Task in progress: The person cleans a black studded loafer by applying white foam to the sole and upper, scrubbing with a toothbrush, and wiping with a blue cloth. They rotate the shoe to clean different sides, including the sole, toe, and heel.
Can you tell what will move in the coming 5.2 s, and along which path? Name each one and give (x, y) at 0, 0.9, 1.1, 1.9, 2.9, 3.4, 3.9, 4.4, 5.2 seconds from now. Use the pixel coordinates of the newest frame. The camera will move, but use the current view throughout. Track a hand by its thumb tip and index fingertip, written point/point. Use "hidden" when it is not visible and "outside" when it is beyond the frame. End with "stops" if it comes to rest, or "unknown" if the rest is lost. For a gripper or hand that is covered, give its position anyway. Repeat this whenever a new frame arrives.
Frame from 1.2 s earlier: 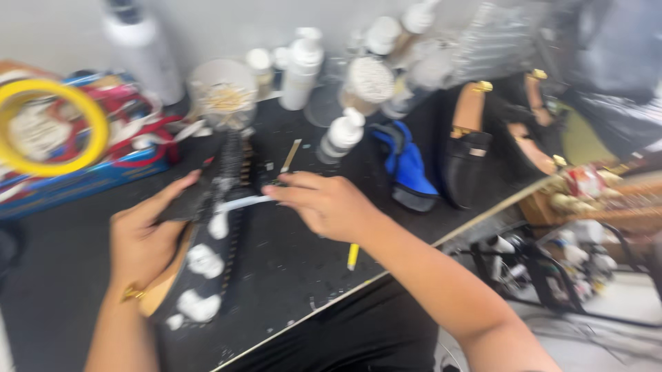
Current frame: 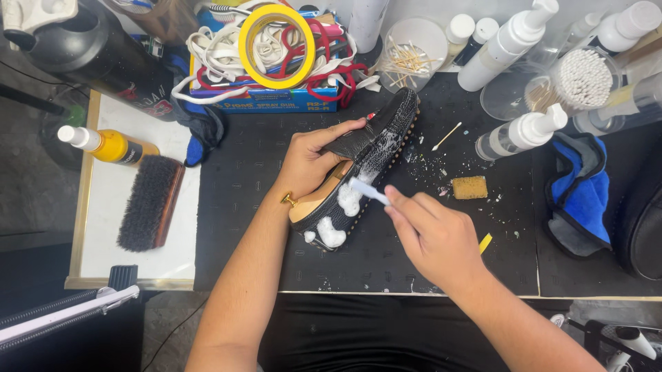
pale blue toothbrush: (385, 199) (384, 202) (381, 228) (422, 155) (393, 194) (405, 172) (370, 239) (374, 241) (357, 245)
left hand: (348, 156)/(360, 120) (350, 157)/(358, 120) (348, 155)/(354, 118) (348, 153)/(358, 117) (350, 147)/(358, 115) (352, 148)/(361, 117) (352, 148)/(363, 117) (358, 152)/(370, 121) (364, 156)/(371, 122)
right hand: (391, 213)/(388, 191) (388, 212)/(385, 190) (390, 236)/(384, 213) (422, 173)/(425, 156) (399, 204)/(397, 184) (407, 181)/(406, 162) (381, 247)/(373, 223) (387, 242)/(372, 224) (374, 249)/(361, 229)

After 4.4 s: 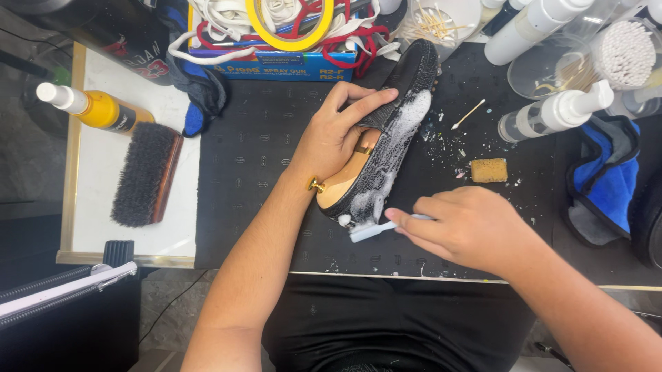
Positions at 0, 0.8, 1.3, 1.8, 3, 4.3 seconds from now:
black studded loafer: (382, 136) (382, 138) (383, 136) (380, 134) (385, 154) (382, 153)
pale blue toothbrush: (391, 225) (373, 230) (385, 216) (418, 185) (492, 102) (433, 165)
left hand: (375, 127)/(394, 91) (382, 132)/(395, 93) (380, 130)/(392, 91) (374, 127)/(388, 87) (364, 140)/(397, 111) (370, 137)/(394, 108)
right hand: (405, 227)/(390, 208) (391, 234)/(378, 212) (391, 228)/(390, 205) (418, 205)/(417, 182) (489, 117)/(495, 103) (436, 172)/(438, 154)

